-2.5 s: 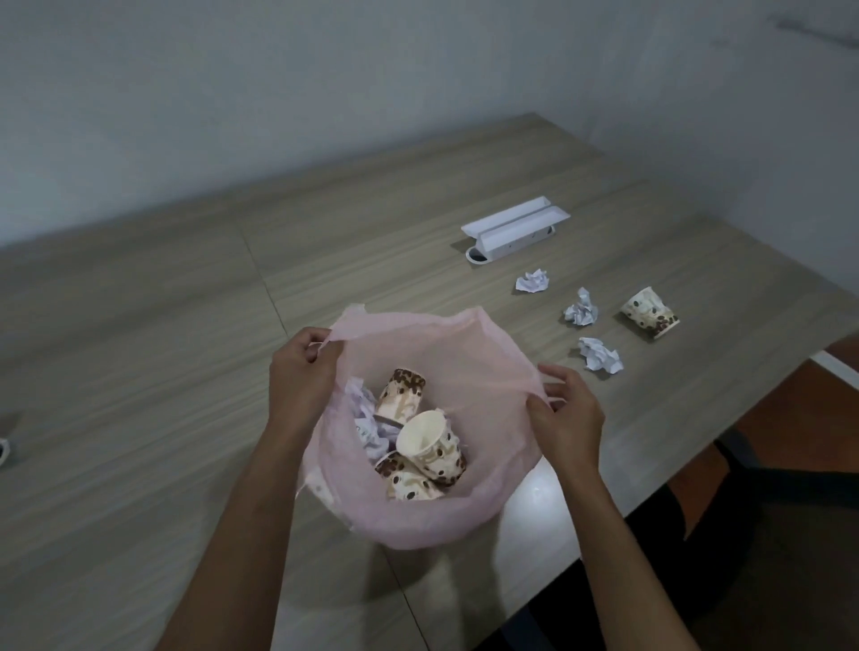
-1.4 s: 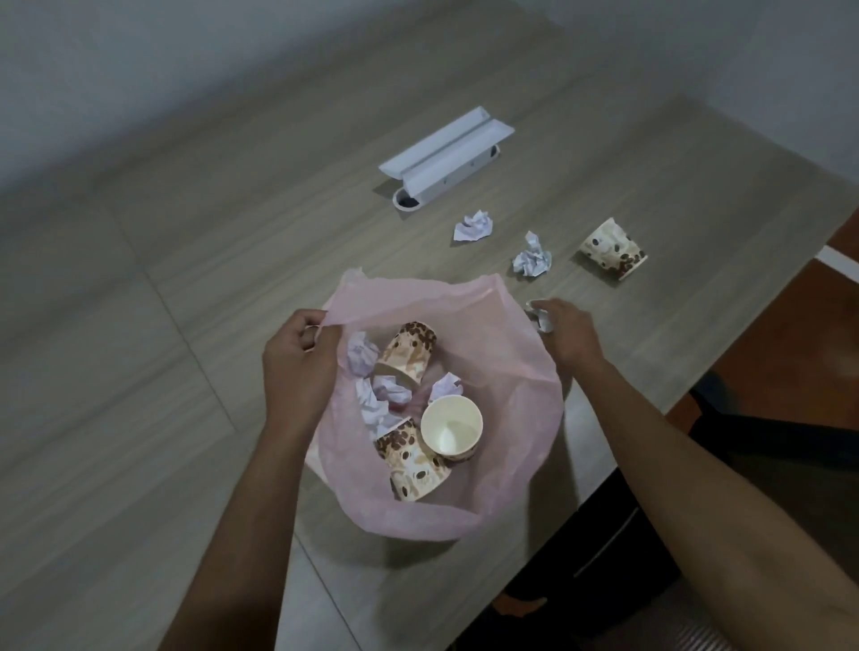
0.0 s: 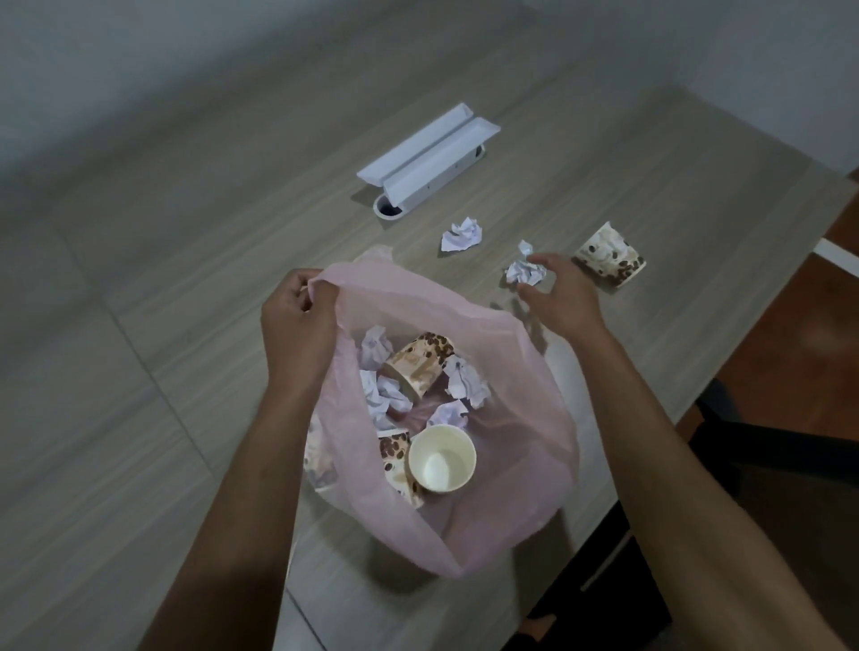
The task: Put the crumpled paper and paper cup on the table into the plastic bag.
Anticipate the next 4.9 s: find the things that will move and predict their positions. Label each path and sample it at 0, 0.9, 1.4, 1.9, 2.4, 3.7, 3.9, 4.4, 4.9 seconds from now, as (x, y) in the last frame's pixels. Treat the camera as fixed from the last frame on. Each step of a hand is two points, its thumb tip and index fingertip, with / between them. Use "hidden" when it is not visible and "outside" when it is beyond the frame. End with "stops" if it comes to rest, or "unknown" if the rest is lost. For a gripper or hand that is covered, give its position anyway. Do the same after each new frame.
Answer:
pink plastic bag: (440, 416) (416, 419) (450, 377) (459, 370) (451, 437) (415, 370) (404, 369) (406, 342) (421, 356)
crumpled white paper: (466, 381) (453, 367) (465, 350) (477, 334) (487, 373) (415, 336) (409, 333) (432, 293) (449, 290)
crumpled white paper: (525, 268) (540, 281) (435, 362) (429, 368) (424, 409) (387, 374) (383, 370) (399, 342) (408, 344)
crumpled white paper: (462, 236) (462, 236) (462, 236) (462, 236) (491, 210) (379, 344) (362, 350) (363, 329) (363, 336)
paper cup with coffee bean print: (609, 255) (609, 255) (609, 255) (609, 255) (609, 255) (609, 255) (609, 255) (609, 255) (570, 187)
left hand: (324, 282)/(339, 281) (295, 302)/(306, 298) (374, 282)/(381, 282) (378, 247)/(389, 249) (330, 254)/(350, 254) (343, 301)/(349, 304) (332, 291)/(340, 289) (281, 271)/(291, 270) (281, 268)/(288, 271)
right hand: (521, 287)/(528, 262) (525, 283)/(539, 261) (452, 352)/(445, 304) (520, 242)/(522, 224) (490, 220)/(490, 202) (410, 332)/(419, 307) (467, 348)/(486, 331) (494, 249)/(501, 248) (565, 222)/(589, 174)

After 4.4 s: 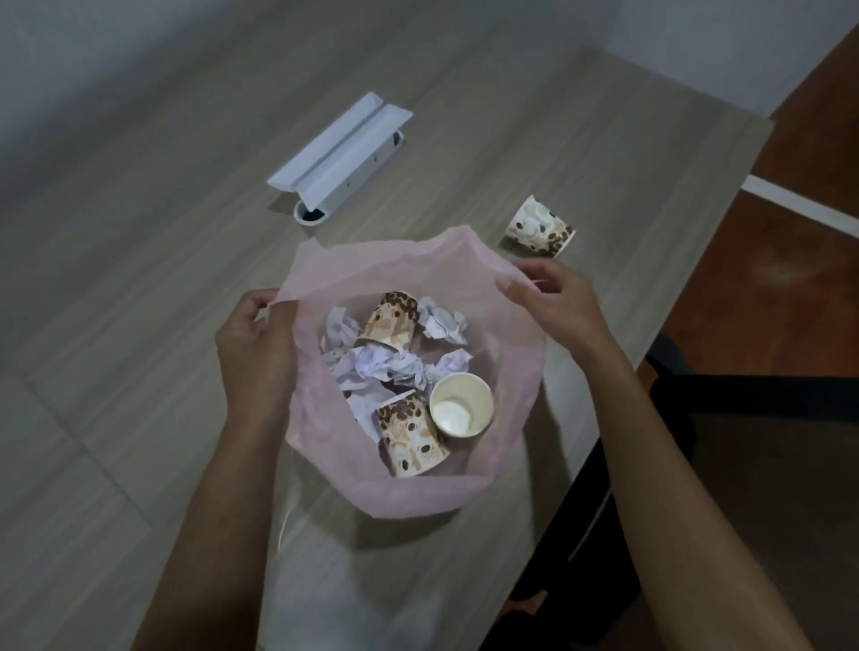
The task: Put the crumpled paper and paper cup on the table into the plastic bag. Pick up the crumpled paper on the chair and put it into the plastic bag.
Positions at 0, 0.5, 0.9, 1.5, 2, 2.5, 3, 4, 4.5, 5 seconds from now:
pink plastic bag: (416, 372) (437, 391) (492, 388) (509, 404) (432, 359) stops
crumpled white paper: (442, 321) (465, 321) (524, 335) hidden hidden hidden hidden hidden hidden hidden
crumpled white paper: (405, 369) (419, 379) (482, 374) hidden hidden hidden hidden hidden hidden hidden
crumpled white paper: (374, 361) (381, 397) (496, 368) hidden hidden hidden hidden hidden hidden hidden
paper cup with coffee bean print: (540, 227) (578, 215) (670, 274) (500, 379) (434, 341) stops
left hand: (287, 300)/(298, 300) (291, 301)/(299, 304) (375, 297)/(382, 304) (445, 343)/(431, 335) (458, 323)/(441, 296) (526, 357)/(491, 322) (571, 479)/(555, 372) outside outside outside
right hand: (502, 275)/(507, 273) (568, 246)/(591, 200) (644, 294)/(693, 266) (502, 391)/(504, 376) (526, 342)/(525, 341) (610, 291)/(616, 271) (599, 294)/(653, 230) outside outside outside

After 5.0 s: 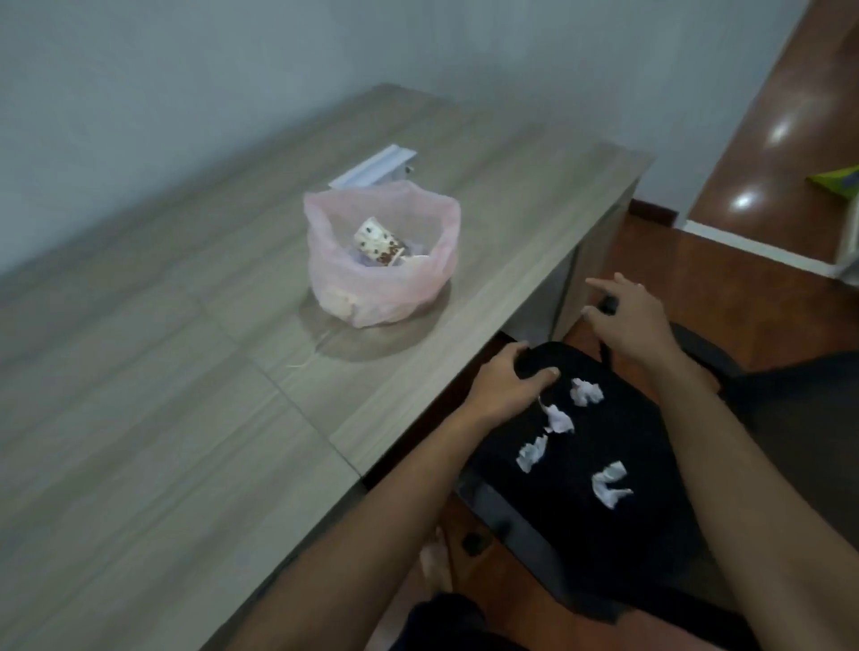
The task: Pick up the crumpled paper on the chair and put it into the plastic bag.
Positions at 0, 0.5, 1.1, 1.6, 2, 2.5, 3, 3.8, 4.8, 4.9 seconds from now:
pink plastic bag: (383, 255) (624, 317) (472, 308) (200, 334) (136, 324) (191, 291) (310, 324) (290, 390) (303, 320) (308, 334)
paper cup with coffee bean print: (378, 243) (606, 305) (458, 274) (168, 301) (115, 272) (163, 237) (296, 280) (269, 358) (291, 272) (302, 285)
crumpled white paper: (532, 454) (532, 454) (532, 454) (532, 454) (450, 404) (399, 372) (458, 368) hidden hidden hidden
crumpled white paper: (557, 419) (557, 419) (557, 419) (557, 419) (557, 419) (557, 419) (557, 419) (557, 419) (420, 291) (411, 261)
left hand: (556, 370)/(525, 344) (559, 308)/(529, 297) (405, 324)/(400, 326) (72, 355)/(56, 367) outside (36, 340)/(39, 348) (192, 308)/(180, 329) (228, 346)/(227, 346) (174, 278)/(162, 277) (183, 287)/(172, 285)
right hand: (587, 309)/(588, 281) (687, 339)/(717, 349) (535, 354)/(555, 341) (272, 369)/(282, 347) (261, 371)/(279, 362) (357, 386)/(368, 371) (417, 351)/(430, 341) (370, 339)/(370, 340) (404, 291)/(416, 274) (388, 265)/(402, 244)

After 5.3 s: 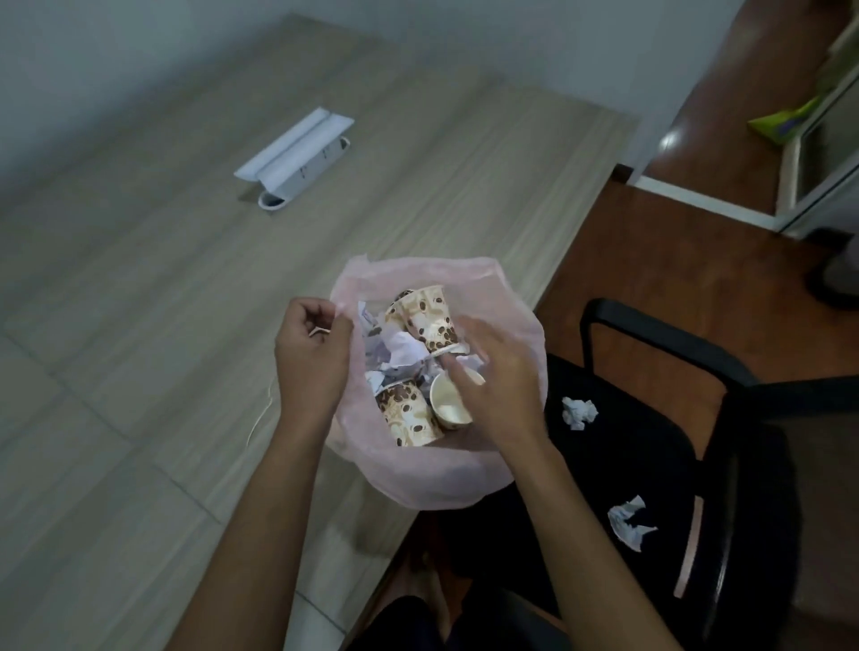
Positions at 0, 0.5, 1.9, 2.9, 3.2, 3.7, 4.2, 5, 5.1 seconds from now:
pink plastic bag: (432, 381) (398, 367) (475, 296) (410, 359) (385, 316) (258, 217) (473, 320) (516, 407) (508, 405)
paper cup with coffee bean print: (429, 319) (402, 340) (496, 216) (419, 317) (397, 256) (271, 80) (499, 238) (545, 368) (530, 368)
crumpled white paper: (404, 350) (377, 361) (449, 246) (393, 336) (370, 290) (241, 172) (459, 272) hidden hidden
crumpled white paper: (578, 413) hidden (616, 386) hidden hidden hidden hidden hidden hidden
crumpled white paper: (629, 523) (629, 523) (629, 523) hidden hidden (608, 335) (703, 330) (522, 392) (510, 384)
left hand: (342, 311)/(336, 312) (314, 301)/(309, 298) (340, 225)/(334, 229) (369, 311)/(367, 311) (343, 274)/(341, 276) (172, 172)/(154, 184) (340, 228)/(332, 238) (468, 330)/(447, 313) (475, 322)/(450, 296)
right hand: (443, 358)/(459, 314) (486, 362)/(484, 357) (594, 383)/(607, 384) (494, 343)/(495, 339) (538, 359)/(552, 355) (580, 360)/(575, 342) (675, 347)/(705, 327) (536, 389)/(527, 382) (541, 383)/(532, 377)

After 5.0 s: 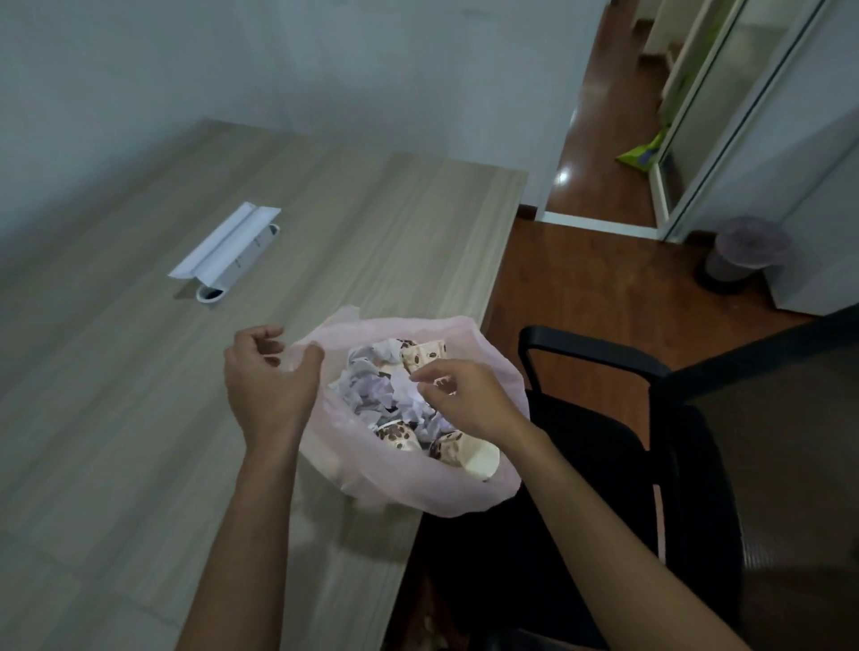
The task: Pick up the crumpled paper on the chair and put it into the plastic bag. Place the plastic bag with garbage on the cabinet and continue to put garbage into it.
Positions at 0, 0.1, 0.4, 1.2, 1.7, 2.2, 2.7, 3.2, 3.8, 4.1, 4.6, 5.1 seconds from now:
pink plastic bag: (405, 413) (395, 415) (395, 415) (395, 415) (395, 415) (395, 415) (395, 415) (395, 415) (407, 443) (361, 458) (205, 388) (200, 317)
paper cup with coffee bean print: (424, 356) (408, 362) (408, 362) (408, 362) (408, 362) (408, 362) (408, 362) (408, 362) (420, 377) (381, 404) (232, 266) (225, 235)
crumpled white paper: (407, 393) (390, 390) (390, 390) (390, 390) (390, 390) (390, 390) (390, 390) (390, 390) (380, 414) (357, 455) (204, 354) hidden
left hand: (313, 344)/(281, 331) (314, 334)/(273, 310) (258, 301)/(211, 270) (615, 498)/(480, 307) outside/(807, 360) outside outside outside/(804, 474) (270, 510)/(31, 567) outside/(26, 650) unknown
right hand: (422, 383)/(411, 378) (425, 376)/(414, 371) (390, 328)/(381, 325) (528, 153)/(570, 64) (853, 137)/outside outside outside outside (607, 470)/(600, 436) (555, 380)/(543, 388) outside outside

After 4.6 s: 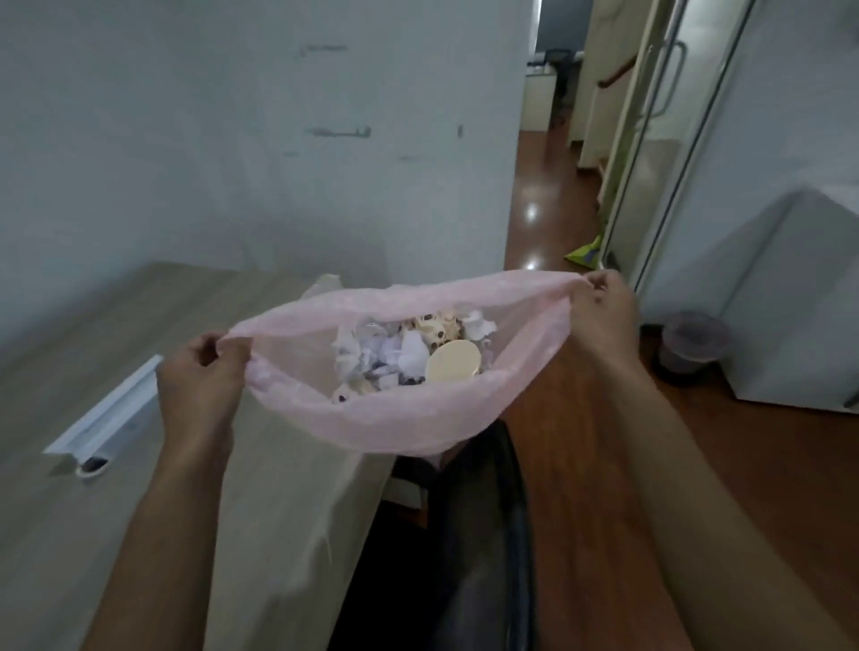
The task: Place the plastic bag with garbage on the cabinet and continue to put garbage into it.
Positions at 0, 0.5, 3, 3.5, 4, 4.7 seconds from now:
pink plastic bag: (403, 365) (413, 347) outside outside outside outside
paper cup with coffee bean print: (439, 330) (441, 321) outside outside outside outside
left hand: (243, 336)/(249, 332) (280, 293)/(288, 292) outside outside outside outside
right hand: (582, 286)/(576, 286) (516, 236)/(511, 240) outside outside outside outside

